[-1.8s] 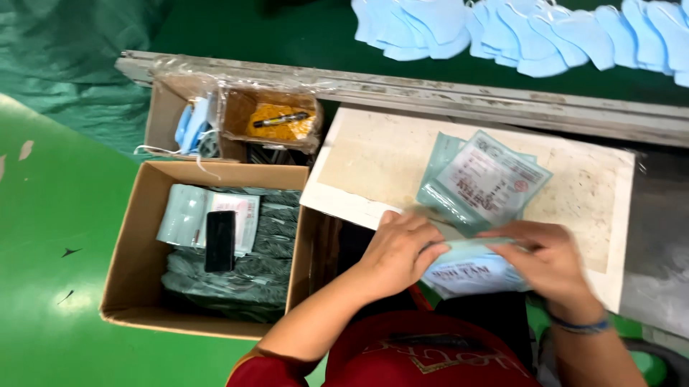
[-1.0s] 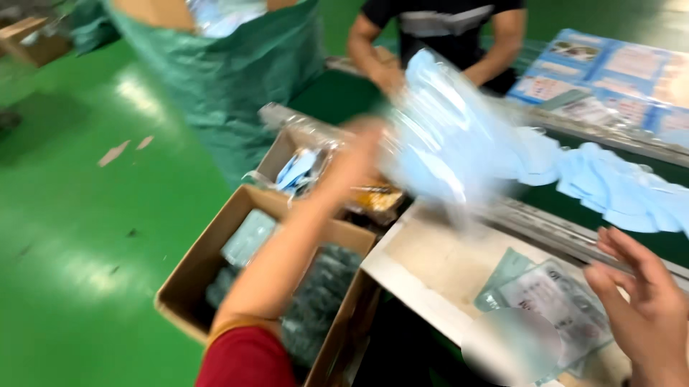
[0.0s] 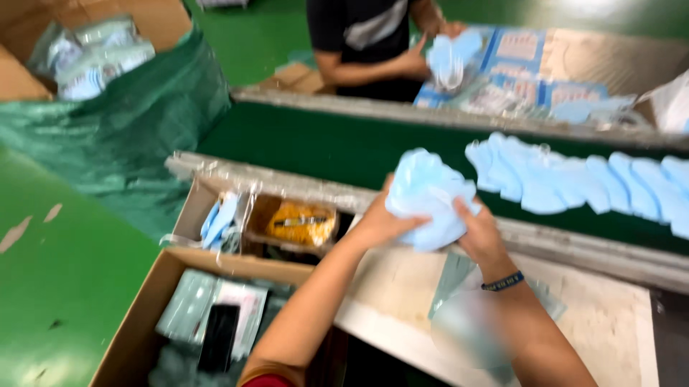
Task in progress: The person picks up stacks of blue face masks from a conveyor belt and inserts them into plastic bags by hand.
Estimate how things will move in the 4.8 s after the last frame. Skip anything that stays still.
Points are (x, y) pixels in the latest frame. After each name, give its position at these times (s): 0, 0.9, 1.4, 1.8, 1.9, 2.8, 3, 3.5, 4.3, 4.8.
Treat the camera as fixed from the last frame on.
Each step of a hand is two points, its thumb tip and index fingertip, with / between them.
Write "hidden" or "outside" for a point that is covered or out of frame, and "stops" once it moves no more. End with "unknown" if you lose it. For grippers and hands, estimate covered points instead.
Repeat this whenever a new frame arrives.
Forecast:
stack of blue face masks: (431, 199) (397, 311) (385, 319) (380, 317) (385, 321) (400, 322) (402, 359) outside (440, 350) (476, 356)
printed plastic mask bag: (501, 312) (501, 312) (501, 312) (501, 312) (501, 312) (501, 312) (501, 312) (496, 299) (540, 340) (470, 373)
left hand: (420, 211)/(400, 176) (388, 319)/(387, 292) (381, 327)/(379, 292) (378, 323)/(380, 304) (375, 319)/(379, 300) (383, 354)/(375, 310) (388, 384)/(384, 318) outside/(447, 351) (440, 341)/(440, 322) (452, 365)/(466, 358)
right hand: (462, 209)/(467, 193) (403, 328)/(407, 287) (394, 335)/(397, 298) (408, 332)/(405, 282) (403, 345)/(398, 286) (399, 335)/(399, 314) (407, 374)/(405, 337) (471, 333)/(472, 331) (476, 328)/(469, 315) outside/(433, 362)

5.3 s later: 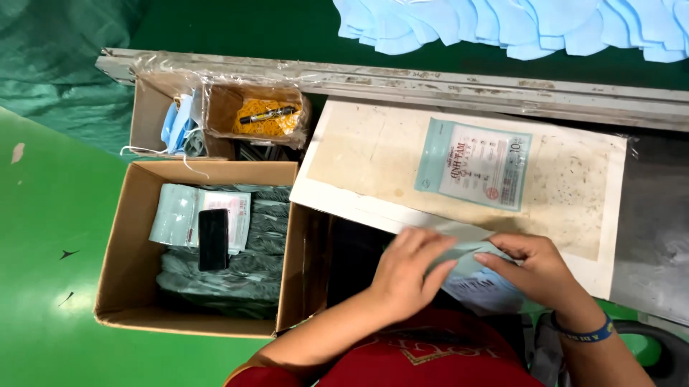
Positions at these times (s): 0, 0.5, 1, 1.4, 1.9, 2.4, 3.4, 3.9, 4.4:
stack of blue face masks: (479, 283) (471, 274) (483, 261) (297, 17) hidden hidden hidden hidden hidden
printed plastic mask bag: (476, 277) (470, 270) (482, 259) (263, 15) hidden hidden hidden hidden hidden
stack of blue face masks: (527, 24) (527, 24) (527, 24) (527, 24) (411, 33) (417, 26) (406, 188) (299, 213) (354, 249)
printed plastic mask bag: (474, 164) (474, 164) (474, 164) (474, 164) (474, 164) (474, 164) (474, 164) (369, 103) (472, 161)
left hand: (453, 268)/(457, 241) (455, 262)/(458, 252) (449, 249)/(437, 247) (271, 100)/(285, 99) (383, 53)/(364, 46) (420, 37)/(387, 14) (401, 213)/(393, 175) (297, 221)/(297, 200) (354, 257)/(366, 226)
right hand: (479, 266)/(475, 260) (475, 261)/(470, 252) (513, 242)/(511, 233) (526, 169)/(530, 134) (445, 65)/(459, 38) (448, 46)/(469, 23) (414, 213)/(414, 185) (344, 149)/(341, 119) (457, 163)/(466, 162)

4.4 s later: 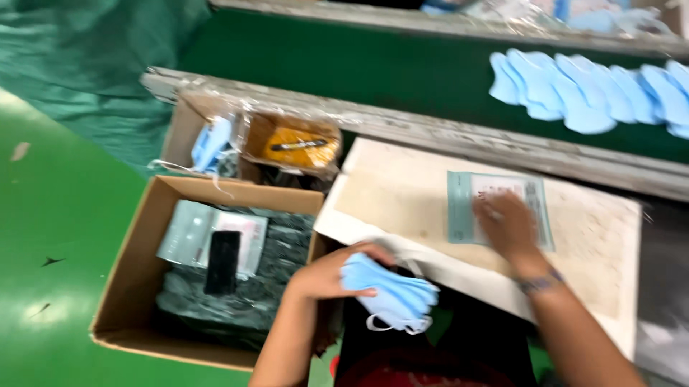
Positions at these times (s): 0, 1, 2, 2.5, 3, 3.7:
stack of blue face masks: (390, 290) (447, 294) (438, 246) (461, 230) (478, 322) (480, 316)
printed plastic mask bag: (498, 210) (501, 208) (528, 238) (479, 238) (489, 314) (493, 313)
left hand: (377, 294)/(389, 263) (441, 299)/(451, 275) (445, 236)/(441, 224) (436, 253)/(449, 234) (446, 293)/(440, 276) (467, 298)/(458, 292)
right hand: (473, 206)/(481, 206) (474, 226)/(471, 213) (457, 236)/(463, 211) (440, 267)/(439, 244) (466, 294)/(462, 288) (493, 295)/(485, 283)

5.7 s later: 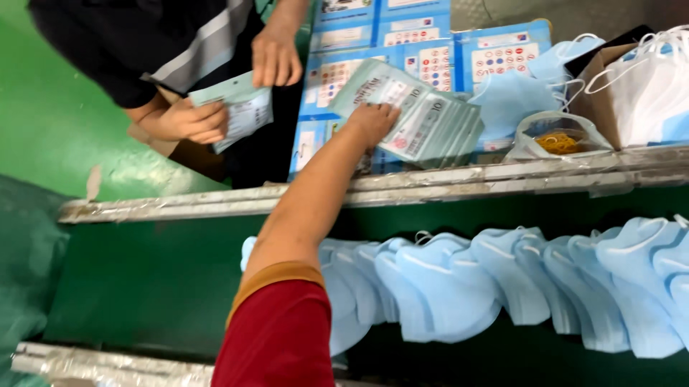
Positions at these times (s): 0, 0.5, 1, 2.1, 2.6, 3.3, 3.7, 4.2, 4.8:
bunch of printed plastic bags: (393, 108) (399, 104) (410, 189) outside outside stops
stack of blue face masks: (441, 288) (441, 288) (441, 288) (441, 288) (353, 193) (364, 237) (368, 348) (386, 368) outside
left hand: (382, 129)/(401, 103) (392, 113)/(391, 115) (356, 165)/(365, 148) outside (293, 253)/(270, 237) (304, 328)/(273, 275) outside outside outside

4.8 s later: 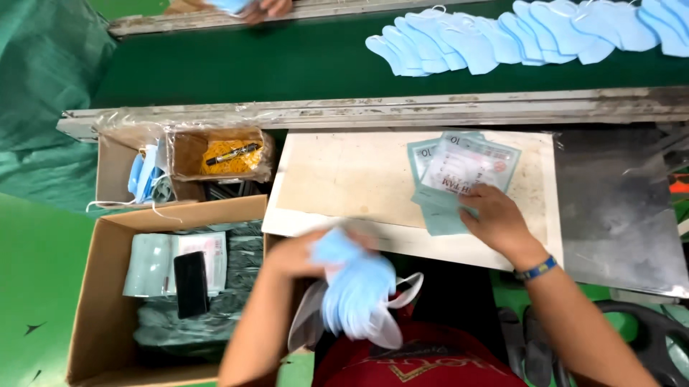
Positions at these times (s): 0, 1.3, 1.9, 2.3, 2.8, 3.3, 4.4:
stack of blue face masks: (355, 288) (423, 193) (436, 195) (446, 272) (438, 271) (428, 276) outside
printed plastic mask bag: (466, 175) (519, 165) (442, 193) (445, 265) (438, 267) (427, 270) outside
left hand: (365, 254)/(360, 224) (427, 187)/(425, 180) (427, 215)/(429, 200) (433, 280)/(430, 274) (429, 262)/(424, 255) (417, 246)/(409, 242) (279, 81)/(262, 90)
right hand: (455, 216)/(454, 206) (445, 193)/(448, 170) (423, 241)/(416, 220) (448, 262)/(449, 255) (444, 260)/(441, 248) (459, 236)/(455, 230) (382, 89)/(387, 74)

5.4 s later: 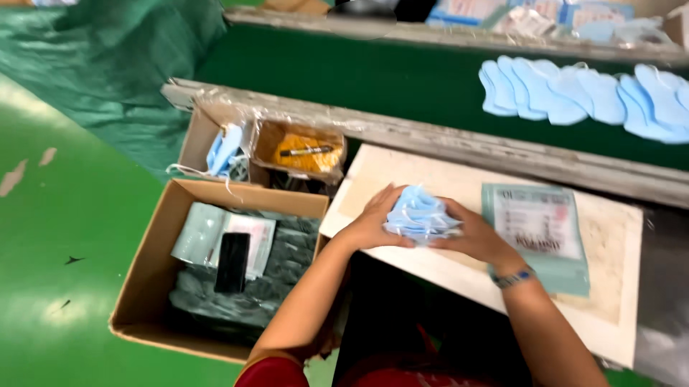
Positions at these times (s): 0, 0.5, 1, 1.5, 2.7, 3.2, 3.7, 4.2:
stack of blue face masks: (421, 215) (421, 232) (427, 252) (464, 235) (512, 335) (492, 334) (492, 246) (488, 237)
printed plastic mask bag: (535, 230) (535, 230) (535, 230) (535, 230) (515, 223) (533, 224) (602, 232) (548, 230)
left hand: (412, 241)/(411, 194) (420, 260)/(412, 207) (421, 266)/(419, 231) (425, 272)/(430, 219) (490, 337)/(502, 324) (479, 329)/(489, 314) (480, 241)/(485, 229) (474, 233)/(475, 223)
right hand: (435, 244)/(436, 201) (426, 265)/(428, 217) (427, 272)/(440, 246) (447, 256)/(456, 229) (535, 273)/(529, 258) (526, 259)/(514, 241) (522, 239)/(515, 232) (475, 245)/(483, 217)

